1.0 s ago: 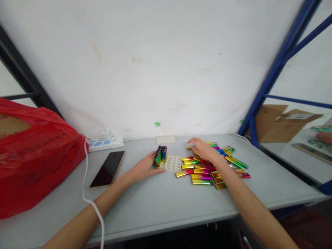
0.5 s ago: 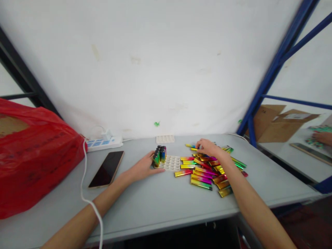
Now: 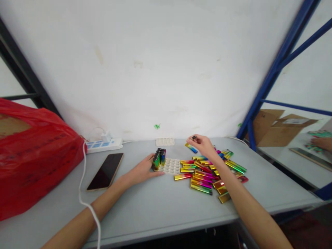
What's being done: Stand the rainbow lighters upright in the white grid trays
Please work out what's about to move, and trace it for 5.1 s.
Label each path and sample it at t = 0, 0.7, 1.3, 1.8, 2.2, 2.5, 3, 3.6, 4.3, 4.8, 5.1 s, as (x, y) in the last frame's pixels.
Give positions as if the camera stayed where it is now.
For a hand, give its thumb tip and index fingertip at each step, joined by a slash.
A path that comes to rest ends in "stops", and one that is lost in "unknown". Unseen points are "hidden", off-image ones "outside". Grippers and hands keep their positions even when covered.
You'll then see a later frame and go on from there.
silver-gold lighter: (196, 139) (176, 152) (168, 161) (161, 162) stops
blue-gold lighter: hidden (232, 193) (232, 193) (232, 193) (232, 193) (232, 193) (230, 192) (237, 176) (181, 139) (178, 151) (176, 151)
right hand: (186, 139)/(189, 142) (170, 150)/(179, 160) (163, 159)/(168, 163) (156, 163)/(165, 164) (183, 137)/(181, 149) (232, 148)/(227, 153) (236, 197)/(229, 189) (232, 172)/(228, 173) (175, 137)/(178, 140) (177, 144)/(179, 156) (176, 143)/(173, 156)

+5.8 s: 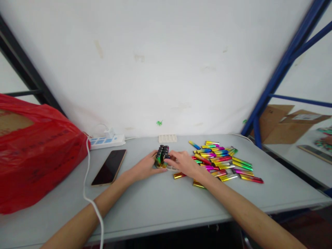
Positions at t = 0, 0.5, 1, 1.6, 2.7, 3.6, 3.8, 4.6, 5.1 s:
blue-gold lighter: (195, 145) (192, 144) (190, 143) (187, 142) (173, 151) stops
magenta-gold lighter: (212, 143) (212, 143) (212, 143) (212, 143) (212, 143) (210, 143) (210, 142) (199, 139) (188, 141)
right hand: (164, 161)/(167, 161) (179, 146)/(179, 148) (193, 144)/(189, 142) (185, 135)/(183, 140) (171, 150)/(175, 154) (204, 144)/(197, 140) (210, 146)/(204, 142) (196, 137)/(194, 138) (183, 138)/(183, 146)

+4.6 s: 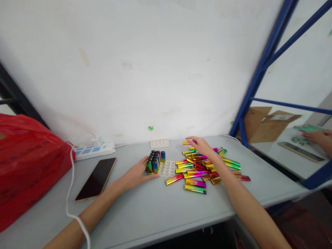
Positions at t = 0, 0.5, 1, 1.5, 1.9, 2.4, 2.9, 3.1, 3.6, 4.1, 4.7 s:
magenta-gold lighter: (189, 142) (178, 145) (177, 152) (168, 160) (164, 159) stops
green-gold lighter: hidden hidden hidden hidden hidden hidden (186, 152) (185, 152) (181, 147) (176, 149) (175, 152)
right hand: (187, 140)/(185, 142) (173, 143)/(175, 150) (171, 149)/(175, 157) (165, 155)/(169, 162) (161, 160)/(166, 160) (160, 163)/(166, 162) (186, 152)/(184, 152) (184, 153)/(183, 154) (175, 146)/(181, 150) (172, 146)/(175, 155) (173, 144)/(174, 158)

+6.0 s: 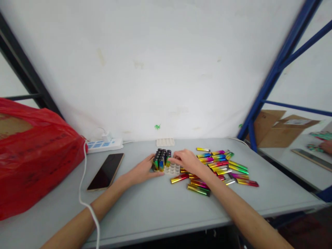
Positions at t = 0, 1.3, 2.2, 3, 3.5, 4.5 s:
silver-gold lighter: (203, 149) (187, 147) (178, 150) (167, 162) stops
blue-gold lighter: hidden hidden (205, 155) (205, 155) (197, 155) (186, 150)
right hand: (168, 159)/(175, 163) (184, 142)/(182, 145) (174, 150)/(174, 156) (161, 164)/(170, 164) (195, 158)/(191, 154) (183, 147)/(184, 149)

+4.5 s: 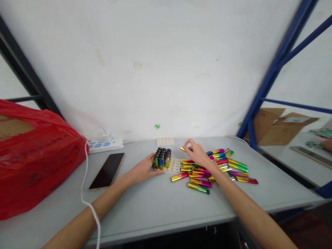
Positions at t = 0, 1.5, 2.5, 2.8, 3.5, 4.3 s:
blue-gold lighter: (186, 149) (184, 150) (167, 165) stops
blue-gold lighter: hidden (206, 155) (206, 155) (201, 152) (191, 145) (190, 143)
right hand: (183, 146)/(184, 148) (177, 147)/(183, 155) (168, 159)/(175, 165) (202, 154)/(197, 151) (187, 145)/(188, 146) (188, 136)/(186, 147)

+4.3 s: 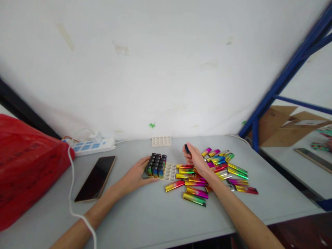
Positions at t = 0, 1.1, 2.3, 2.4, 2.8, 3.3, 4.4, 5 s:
blue-gold lighter: (187, 150) (171, 162) (169, 161) (169, 161) (169, 161) (169, 161) hidden hidden
red-gold lighter: hidden hidden (187, 150) (189, 150) (184, 151) (184, 156) (169, 162) (169, 162)
right hand: (186, 142)/(183, 151) (168, 159)/(174, 164) (186, 151)/(183, 149) (185, 149)/(185, 147) (180, 149)/(179, 154) (179, 154)/(184, 161) (166, 164)/(172, 164) (198, 153)/(200, 143)

